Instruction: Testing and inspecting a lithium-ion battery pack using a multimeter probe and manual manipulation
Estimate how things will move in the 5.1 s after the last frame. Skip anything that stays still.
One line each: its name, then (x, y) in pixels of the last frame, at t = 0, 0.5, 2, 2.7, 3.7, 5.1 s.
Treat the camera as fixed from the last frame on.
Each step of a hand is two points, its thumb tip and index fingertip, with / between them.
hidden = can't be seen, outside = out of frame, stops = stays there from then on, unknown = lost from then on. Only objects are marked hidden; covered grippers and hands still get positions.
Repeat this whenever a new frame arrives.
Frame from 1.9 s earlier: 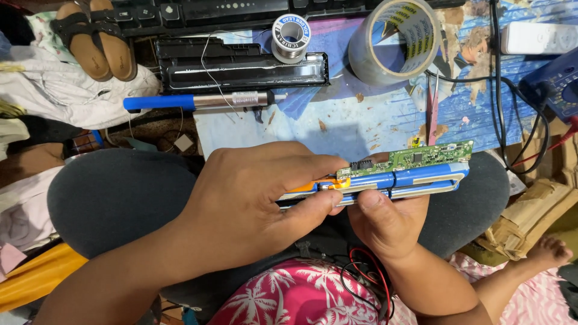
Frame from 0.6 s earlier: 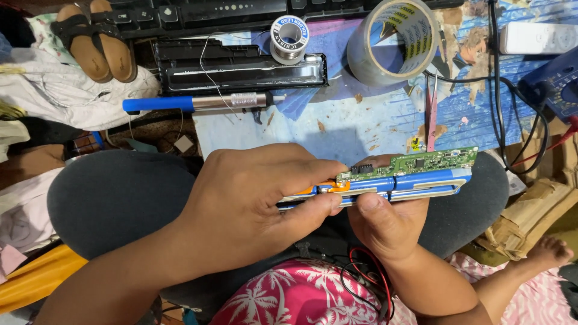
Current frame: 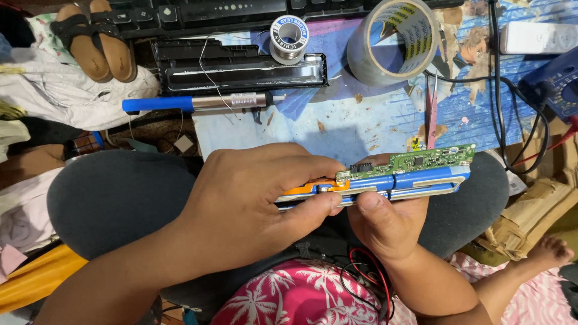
blue lithium-ion battery pack with circuit board: (358, 184) (357, 183) (354, 179) (352, 180) (369, 180) (368, 179)
left hand: (333, 197)/(339, 171) (332, 195)/(336, 171) (327, 188)/(330, 165) (329, 192)/(327, 172) (331, 199)/(330, 203) (331, 203)/(330, 204)
right hand: (367, 196)/(373, 166) (367, 195)/(385, 152) (364, 187)/(386, 125) (365, 187)/(372, 154) (385, 224)/(410, 131) (380, 222)/(406, 130)

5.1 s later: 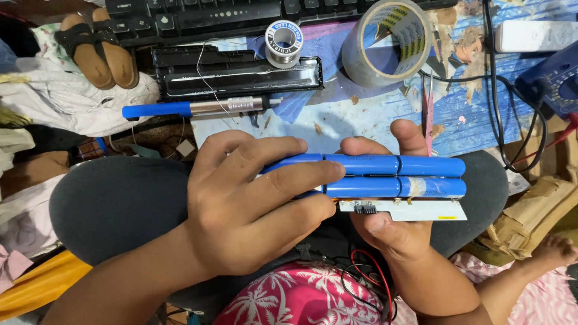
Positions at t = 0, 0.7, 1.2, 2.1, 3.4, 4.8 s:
blue lithium-ion battery pack with circuit board: (361, 181) (369, 189) (371, 196) (374, 202) (376, 208) (363, 203)
left hand: (321, 204)/(323, 205) (329, 222)/(324, 217) (329, 227)/(326, 226) (330, 240)/(329, 237) (337, 225)/(349, 230) (340, 245)/(346, 229)
right hand: (375, 222)/(400, 131) (375, 230)/(413, 136) (376, 235)/(418, 141) (375, 238)/(416, 148) (369, 235)/(408, 150) (364, 234)/(396, 161)

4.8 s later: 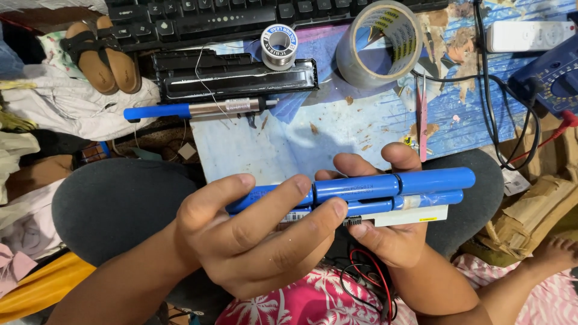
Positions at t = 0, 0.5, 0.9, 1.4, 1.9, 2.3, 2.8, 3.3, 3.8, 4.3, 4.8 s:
blue lithium-ion battery pack with circuit board: (356, 199) (354, 193) (352, 196) (357, 198) (357, 197) (357, 197) (355, 192) (356, 190) (351, 194) (348, 185) (344, 187)
left hand: (333, 237)/(339, 222) (333, 234)/(342, 209) (325, 243)/(336, 215) (322, 241)/(324, 228) (321, 238)/(321, 226) (317, 243)/(321, 227) (317, 231)/(315, 222) (312, 230)/(311, 222) (311, 234)/(314, 222) (314, 225)/(321, 210) (331, 203)/(329, 196)
right hand: (359, 230)/(389, 158) (356, 228)/(387, 157) (356, 231)/(385, 157) (361, 232)/(391, 158) (361, 232)/(390, 155) (361, 231)/(391, 154) (364, 226)/(388, 149) (366, 226)/(390, 147) (357, 228)/(383, 153) (355, 229)/(381, 145) (351, 211)/(366, 168)

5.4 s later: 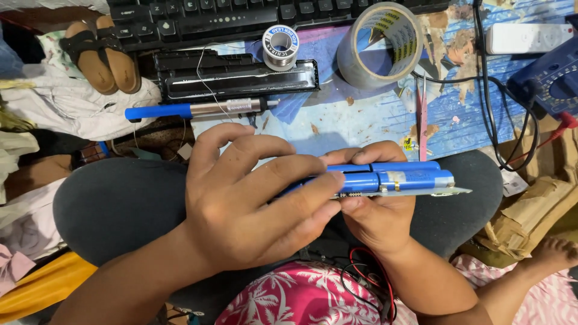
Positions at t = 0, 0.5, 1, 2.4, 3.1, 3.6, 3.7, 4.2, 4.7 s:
blue lithium-ion battery pack with circuit board: (341, 181) (355, 210) (379, 258) (302, 141) (301, 141) (302, 140) (302, 140) (306, 138) (315, 146)
left hand: (334, 193)/(333, 186) (339, 238)/(339, 225) (334, 261)/(358, 255) (285, 161)/(292, 139) (286, 156)/(290, 135) (283, 153)/(290, 133) (280, 154)/(290, 134) (293, 155)/(292, 143) (285, 157)/(295, 142)
right hand: (348, 202)/(361, 163) (382, 245)/(381, 189) (467, 246)/(396, 197) (347, 142)/(360, 139) (345, 150)/(366, 137) (346, 149)/(366, 137) (346, 149)/(366, 137) (350, 146)/(370, 113) (356, 137)/(392, 92)

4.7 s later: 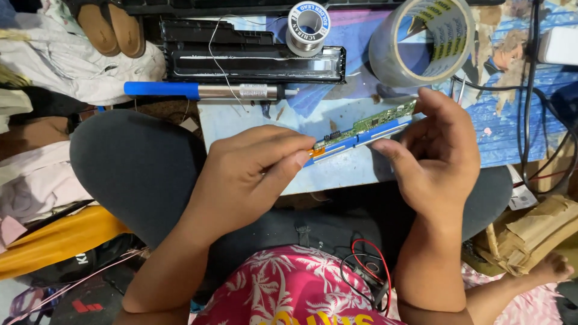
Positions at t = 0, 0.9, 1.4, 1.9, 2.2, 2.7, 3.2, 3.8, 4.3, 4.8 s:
blue lithium-ion battery pack with circuit board: (334, 146) (325, 153) (324, 158) stops
left hand: (302, 157)/(314, 141) (288, 159)/(307, 139) (283, 162)/(303, 145) (283, 163)/(301, 146) (282, 164)/(300, 147) (282, 165)/(300, 147) (282, 165)/(300, 148) (285, 163)/(302, 147) (287, 165)/(305, 150) (286, 167)/(305, 151)
right hand: (379, 139)/(427, 94) (387, 159)/(433, 110) (389, 167)/(439, 115) (388, 170)/(438, 115) (389, 170)/(437, 114) (388, 170)/(435, 113) (387, 169)/(433, 113) (385, 168)/(432, 113) (380, 165)/(422, 112) (380, 166)/(427, 107)

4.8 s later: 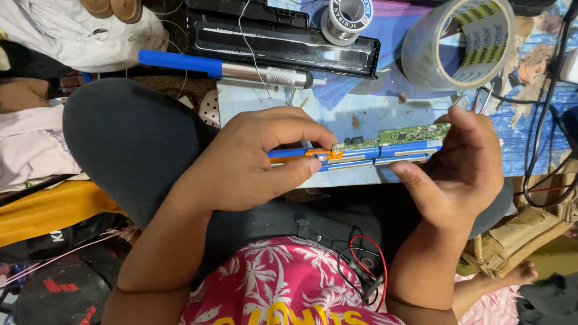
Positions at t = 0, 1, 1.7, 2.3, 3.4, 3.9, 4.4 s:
blue lithium-ion battery pack with circuit board: (347, 155) (346, 141) (344, 136) (347, 138) (344, 131) stops
left hand: (312, 161)/(333, 146) (321, 151)/(332, 158) (318, 147)/(338, 153) (326, 147)/(341, 156) (328, 151)/(328, 150) (324, 153)/(334, 139) (328, 154)/(335, 139)
right hand: (402, 167)/(458, 112) (402, 159)/(419, 136) (376, 162)/(411, 124) (378, 158)/(417, 120) (384, 162)/(412, 123) (382, 151)/(408, 124) (382, 152)/(407, 122)

